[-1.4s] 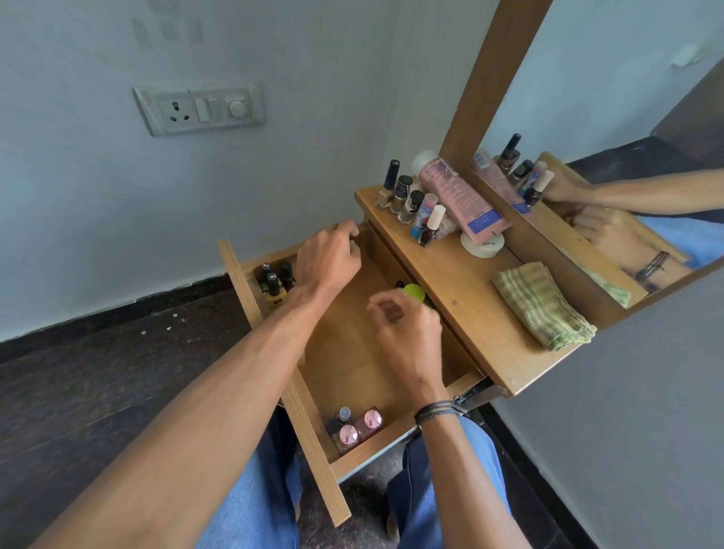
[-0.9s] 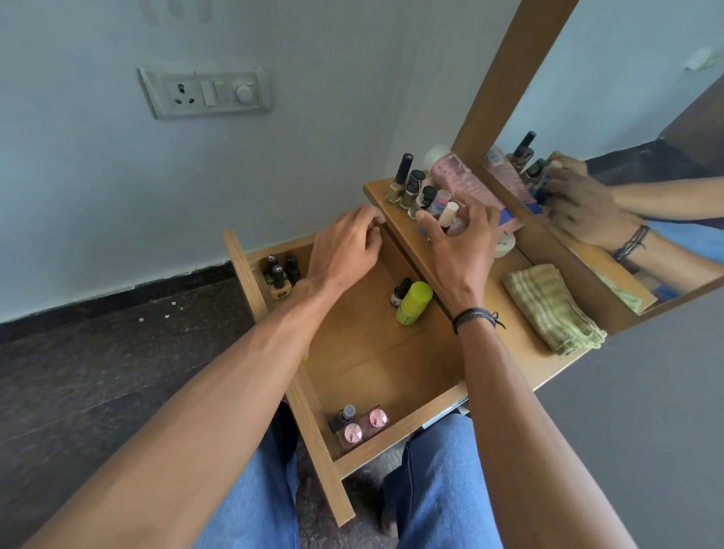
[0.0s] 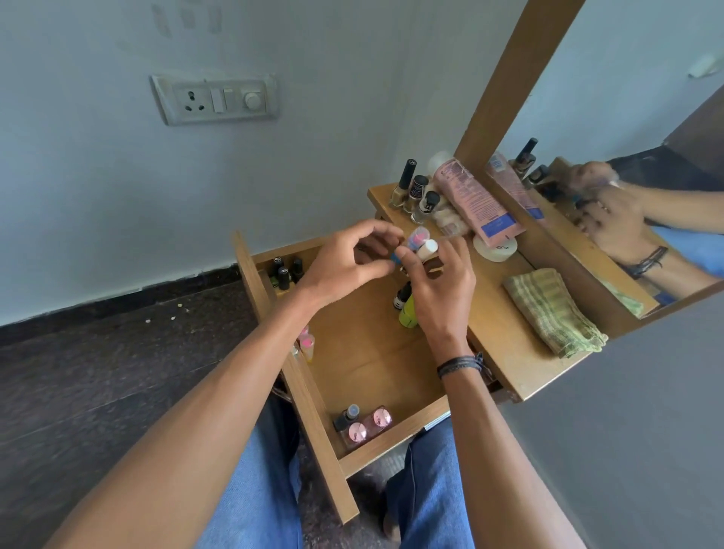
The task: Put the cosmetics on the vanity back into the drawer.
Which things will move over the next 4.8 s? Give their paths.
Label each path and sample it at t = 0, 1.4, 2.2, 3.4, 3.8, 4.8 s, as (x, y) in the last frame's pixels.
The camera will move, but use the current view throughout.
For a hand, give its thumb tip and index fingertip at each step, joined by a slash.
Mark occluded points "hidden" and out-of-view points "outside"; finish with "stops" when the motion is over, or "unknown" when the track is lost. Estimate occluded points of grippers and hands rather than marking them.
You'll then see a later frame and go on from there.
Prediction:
pink and blue lip balm tube: (411, 246) (322, 358) (322, 351) (314, 359) stops
dark nail polish with white cap: (423, 252) (396, 323) (392, 326) (372, 346) (374, 341) (315, 297)
left hand: (392, 265)/(399, 238) (328, 366)/(334, 359) (315, 357)/(337, 360) (296, 299)/(316, 290) (328, 308)/(329, 314) (268, 302)/(253, 247)
right hand: (404, 249)/(419, 262) (381, 319)/(390, 321) (378, 322)/(387, 324) (367, 360)/(373, 344) (375, 358)/(379, 335) (324, 302)/(330, 303)

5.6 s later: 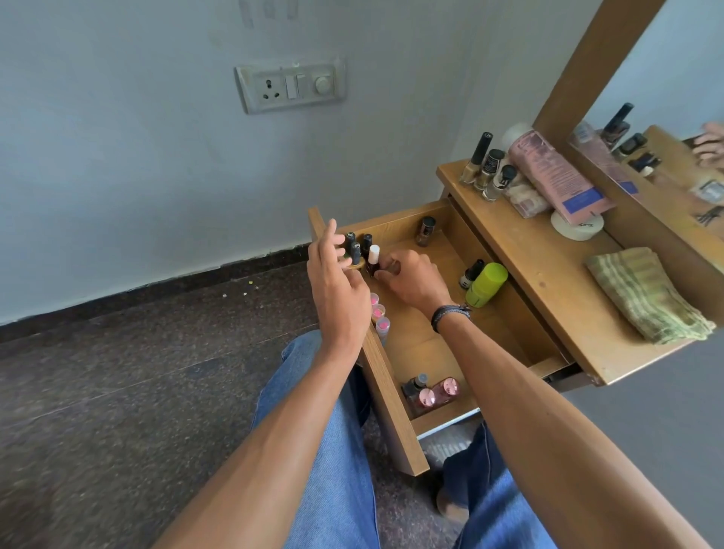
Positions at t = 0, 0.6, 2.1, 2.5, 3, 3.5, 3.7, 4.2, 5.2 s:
beige nail polish with tall black cap: (476, 158) (476, 158) (479, 157) (448, 174) (371, 258) (370, 269) (371, 273) (371, 274) hidden
glass nail polish with short black cap: (486, 173) (486, 173) (490, 167) (477, 177) (494, 182) (495, 184) (495, 184) (495, 184) (429, 269)
clear nail polish with short black cap: (500, 182) (500, 182) (500, 179) (491, 185) (511, 190) (512, 193) (513, 192) (512, 192) (463, 250)
left hand: (345, 273)/(330, 223) (344, 273)/(332, 223) (459, 191)/(480, 154) (454, 185)/(452, 174) (368, 274)/(377, 262) (354, 267)/(369, 269) (355, 270)/(364, 269) (359, 268)/(368, 260) (393, 249)/(398, 217)
right hand: (378, 271)/(380, 273) (383, 271)/(384, 267) (483, 172)/(499, 150) (471, 182)/(486, 169) (489, 181)/(500, 170) (491, 183)/(501, 172) (491, 182)/(502, 171) (489, 182)/(499, 173) (424, 274)/(432, 259)

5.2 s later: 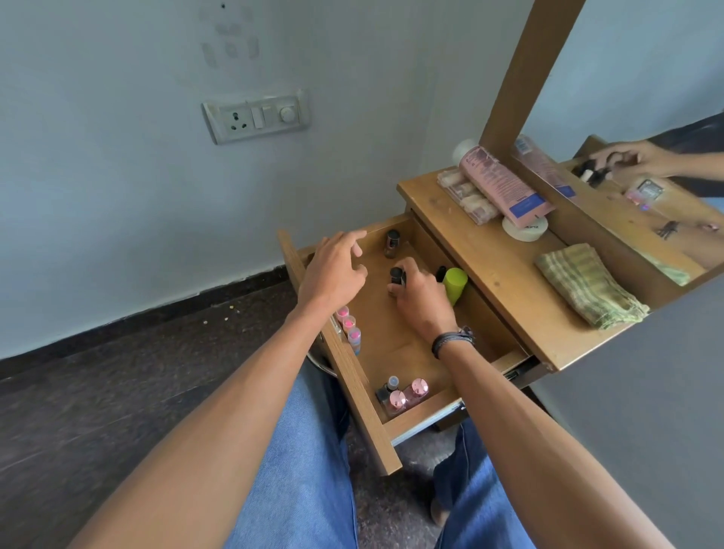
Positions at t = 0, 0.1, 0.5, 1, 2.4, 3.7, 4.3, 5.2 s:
glass nail polish with short black cap: (397, 278) (398, 275) (399, 275) (398, 276) (374, 238) (388, 239) (390, 241) (399, 239)
clear nail polish with short black cap: (427, 257) (423, 262) (411, 281) (413, 286) (407, 243) (404, 255) (412, 247) (411, 246)
left hand: (360, 262)/(363, 232) (360, 261)/(361, 233) (360, 263)/(362, 239) (383, 268)/(396, 240) (373, 240)/(371, 225) (376, 257)/(376, 226) (377, 255)/(378, 242) (385, 252)/(398, 245)
right hand: (392, 283)/(399, 269) (394, 281)/(401, 269) (402, 290)/(411, 264) (409, 295)/(415, 272) (409, 255)/(408, 253) (399, 262)/(406, 265) (416, 257)/(413, 263) (402, 276)/(404, 268)

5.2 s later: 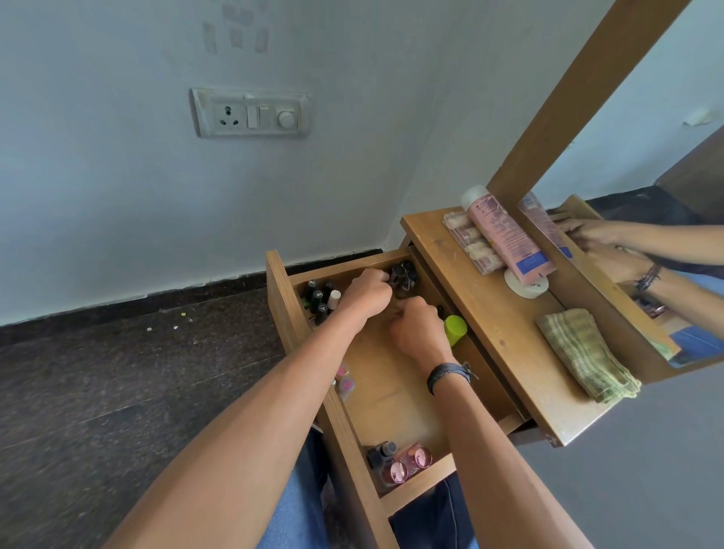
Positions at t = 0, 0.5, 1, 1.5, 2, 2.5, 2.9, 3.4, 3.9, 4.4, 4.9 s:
pink Vaseline lotion tube: (506, 235) (506, 235) (506, 235) (506, 235) (502, 228) (500, 263) (449, 349) (438, 310) (436, 314) (422, 348) (397, 393)
left hand: (382, 289)/(395, 281) (386, 294)/(397, 289) (412, 338)/(418, 315) (409, 321)/(422, 311) (406, 294)/(423, 284) (434, 302)/(424, 234) (425, 357)/(422, 311) (430, 360)/(406, 345) (427, 359)/(404, 331) (359, 304)/(343, 261) (356, 313)/(365, 281)
right hand: (399, 317)/(399, 307) (438, 355)/(428, 352) (445, 384)/(438, 378) (509, 279)/(530, 258) (492, 255)/(523, 229) (489, 290)/(515, 247) (448, 340)/(464, 324) (445, 337)/(441, 319) (428, 358)/(434, 321) (411, 387)/(435, 341) (388, 413)/(401, 375)

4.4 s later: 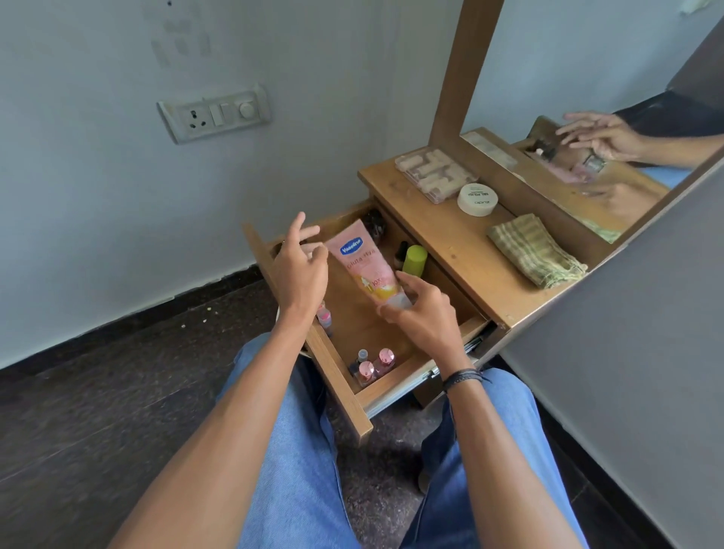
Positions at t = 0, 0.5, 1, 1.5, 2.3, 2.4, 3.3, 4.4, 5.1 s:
pink Vaseline lotion tube: (366, 266) (356, 308) (351, 313) stops
round white cream jar: (477, 199) (477, 199) (477, 199) (477, 199) (471, 200) (468, 197) (370, 260) stops
clear plastic cosmetics case: (436, 174) (436, 174) (436, 174) (436, 174) (436, 174) (436, 174) (436, 174) (430, 188) (405, 299)
left hand: (319, 247)/(300, 214) (321, 256)/(324, 228) (329, 256)/(331, 230) (331, 255)/(332, 230) (383, 325)/(384, 320) (384, 327)/(384, 324) (372, 306)/(378, 307) (362, 295)/(378, 295) (344, 274)/(360, 254)
right hand: (377, 307)/(397, 269) (363, 334)/(376, 305) (353, 336)/(369, 307) (390, 281)/(402, 276) (461, 208)/(475, 202) (449, 205)/(471, 197) (373, 257)/(372, 252) (416, 212)/(446, 191) (391, 343)/(429, 296)

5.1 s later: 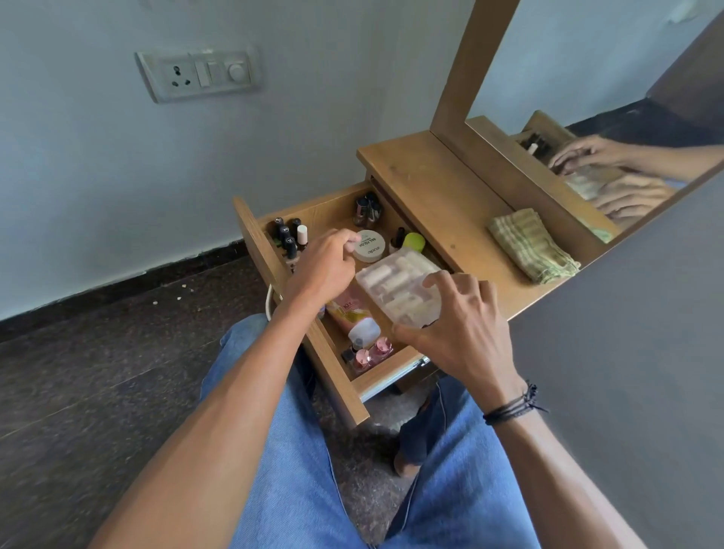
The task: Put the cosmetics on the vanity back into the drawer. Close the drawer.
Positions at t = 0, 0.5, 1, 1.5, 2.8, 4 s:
clear plastic cosmetics case: (404, 288) (401, 303) (401, 300) (401, 301) (432, 312) hidden
wooden drawer: (362, 289) (362, 289) (362, 289) (362, 289) (369, 293) (417, 252)
left hand: (341, 257)/(358, 238) (352, 273)/(371, 265) (353, 274)/(372, 267) (352, 270)/(372, 264) (274, 284)/(270, 259) (426, 254)/(402, 217)
right hand: (390, 331)/(429, 286) (385, 327)/(427, 292) (387, 328)/(424, 291) (410, 318)/(422, 313) (444, 330)/(432, 326) (519, 317)/(508, 310)

